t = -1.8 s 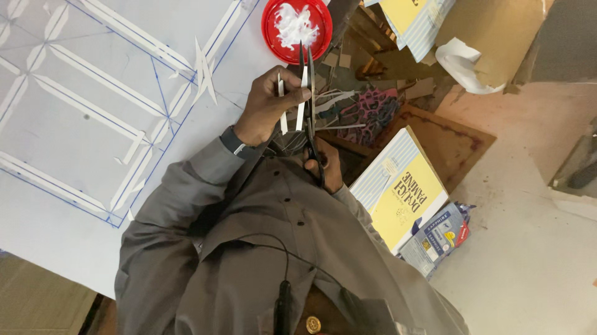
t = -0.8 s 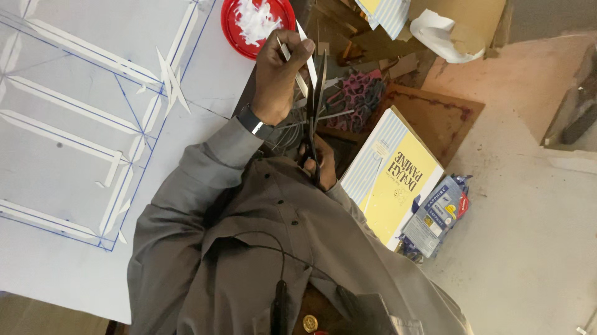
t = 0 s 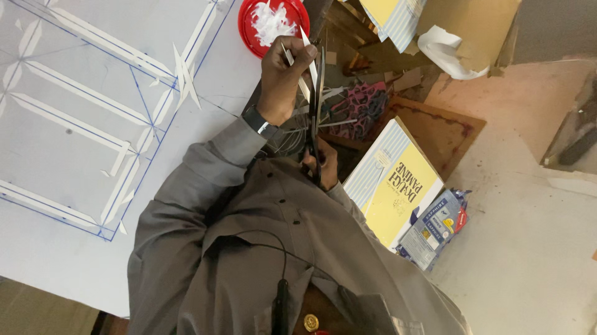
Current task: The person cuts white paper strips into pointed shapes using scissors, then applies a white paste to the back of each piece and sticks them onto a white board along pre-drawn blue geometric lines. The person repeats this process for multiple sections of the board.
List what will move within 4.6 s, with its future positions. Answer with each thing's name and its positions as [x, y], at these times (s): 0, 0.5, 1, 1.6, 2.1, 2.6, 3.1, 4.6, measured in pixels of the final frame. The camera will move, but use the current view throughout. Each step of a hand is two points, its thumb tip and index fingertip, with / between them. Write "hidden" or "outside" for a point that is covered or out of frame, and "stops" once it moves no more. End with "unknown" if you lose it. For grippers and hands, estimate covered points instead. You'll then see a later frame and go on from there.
large black-handled scissors: [315, 119] [334, 112] [324, 111] [323, 113] [294, 116] [298, 116] [302, 118] [323, 111]
bunch of white paper strips: [300, 73] [221, 78] [185, 93] [199, 96] [266, 67] [280, 65] [283, 71] [314, 84]
left hand: [310, 50]/[305, 50] [230, 51]/[227, 49] [191, 73]/[185, 58] [203, 87]/[202, 74] [267, 57]/[271, 54] [286, 58]/[285, 61] [290, 60]/[283, 69] [327, 88]/[323, 84]
right hand: [306, 160]/[308, 154] [321, 145]/[318, 154] [320, 139]/[315, 148] [315, 145]/[313, 153] [300, 164]/[297, 150] [303, 163]/[297, 149] [301, 161]/[303, 151] [317, 162]/[307, 149]

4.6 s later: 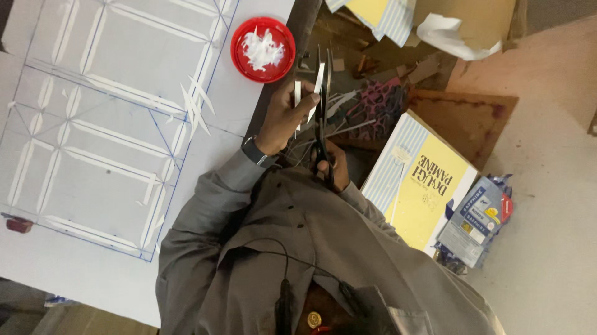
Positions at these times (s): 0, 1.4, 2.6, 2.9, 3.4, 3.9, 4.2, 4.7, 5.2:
large black-handled scissors: [322, 121] [316, 118] [292, 129] [326, 121] [420, 135] [380, 111] [305, 131] [282, 132] [277, 138]
bunch of white paper strips: [304, 99] [201, 127] [262, 126] [256, 127] [195, 133] [254, 182] [240, 148] [237, 122] [224, 104]
left hand: [316, 100]/[313, 97] [211, 113]/[206, 111] [274, 119]/[269, 117] [267, 119]/[263, 117] [195, 122]/[193, 104] [259, 179]/[269, 165] [248, 149]/[252, 140] [246, 123]/[245, 113] [235, 105]/[237, 101]
right hand: [322, 170]/[315, 159] [316, 158]/[315, 161] [295, 173]/[305, 168] [321, 158]/[320, 160] [415, 148]/[392, 143] [352, 144]/[350, 146] [308, 181]/[311, 172] [295, 183]/[298, 172] [292, 189]/[293, 171]

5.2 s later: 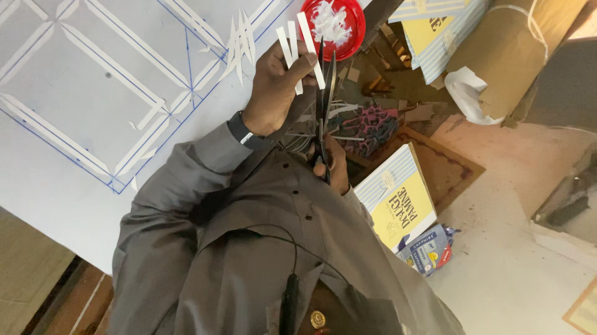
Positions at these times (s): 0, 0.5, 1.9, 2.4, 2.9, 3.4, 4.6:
large black-handled scissors: [323, 114] [323, 113] [361, 137] [349, 129] [346, 128] [349, 129] [335, 112]
bunch of white paper strips: [298, 52] [302, 55] [363, 96] [350, 97] [347, 90] [343, 88] [316, 85]
left hand: [310, 59]/[312, 56] [314, 64]/[315, 59] [365, 108]/[363, 104] [354, 111]/[353, 106] [352, 105]/[351, 100] [350, 102]/[348, 97] [325, 85]/[327, 82]
right hand: [320, 171]/[315, 152] [317, 170]/[316, 152] [341, 170]/[334, 164] [334, 169]/[328, 160] [331, 167]/[327, 160] [332, 154]/[328, 162] [331, 164]/[322, 154]

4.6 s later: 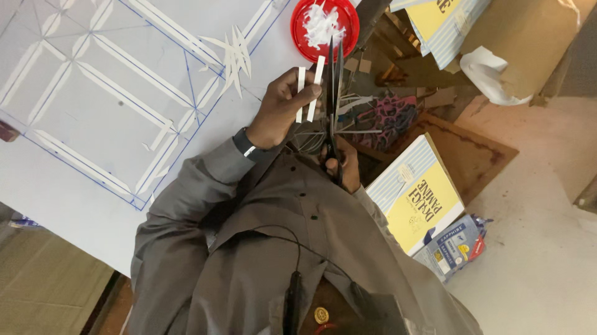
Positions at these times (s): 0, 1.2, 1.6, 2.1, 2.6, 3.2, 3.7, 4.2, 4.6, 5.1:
large black-handled scissors: [332, 114] [339, 119] [345, 122] [339, 118] [338, 124] [358, 119] [322, 116] [324, 117] [329, 119] [361, 130]
bunch of white paper strips: [308, 91] [321, 95] [336, 65] [329, 59] [322, 61] [229, 63] [303, 95] [319, 99] [323, 99] [365, 94]
left hand: [316, 90]/[318, 86] [333, 91]/[329, 91] [349, 56]/[345, 57] [342, 53]/[336, 53] [338, 57]/[333, 57] [245, 65]/[246, 59] [309, 89]/[309, 80] [325, 96]/[318, 89] [329, 96]/[323, 88] [371, 86]/[365, 81]
right hand: [334, 165]/[327, 156] [330, 161]/[331, 161] [337, 170]/[331, 157] [332, 169]/[328, 156] [326, 159]/[332, 161] [346, 148]/[340, 156] [324, 167]/[320, 154] [325, 169]/[323, 157] [322, 165]/[326, 158] [343, 165]/[336, 158]

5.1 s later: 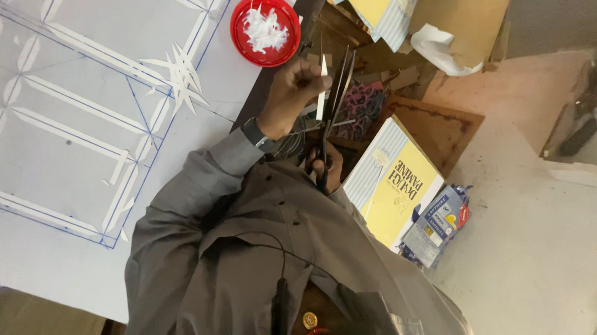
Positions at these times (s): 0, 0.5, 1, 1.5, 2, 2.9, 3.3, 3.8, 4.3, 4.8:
large black-handled scissors: [330, 123] [319, 126] [313, 122] [317, 118] [345, 146] [385, 166] stops
bunch of white paper strips: [322, 88] [321, 62] [310, 60] [278, 66] hidden hidden hidden hidden hidden hidden
left hand: [325, 80]/[319, 76] [322, 54]/[316, 52] [312, 52]/[304, 50] [279, 60]/[274, 57] [132, 99]/[125, 88] [290, 156]/[293, 124] [287, 170]/[289, 134] [280, 158]/[283, 142] [272, 154]/[277, 152] [283, 162]/[296, 149]
right hand: [316, 163]/[311, 156] [314, 169]/[307, 154] [311, 166]/[306, 154] [310, 153]/[312, 155] [337, 143]/[332, 150] [313, 147]/[315, 142] [295, 145]/[294, 141] [304, 154]/[301, 158] [300, 184]/[309, 180] [349, 227]/[352, 221]

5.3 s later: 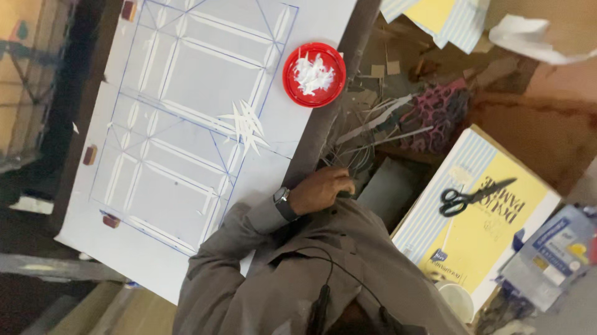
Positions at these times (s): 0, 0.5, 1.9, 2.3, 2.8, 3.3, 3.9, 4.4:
white plastic paste tub: [453, 301] [431, 182] [268, 129] [267, 129] [280, 121] [371, 53] [392, 114] [368, 102]
left hand: [341, 190]/[351, 192] [341, 192]/[339, 174] [280, 166]/[277, 145] [296, 138]/[293, 129] [304, 126]/[301, 114] unknown
right hand: [463, 292]/[461, 290] [483, 201]/[474, 186] [299, 113]/[298, 96] [296, 119]/[293, 101] [310, 105]/[309, 88] [418, 28]/[422, 25] [424, 114]/[420, 109] [396, 106]/[402, 93]

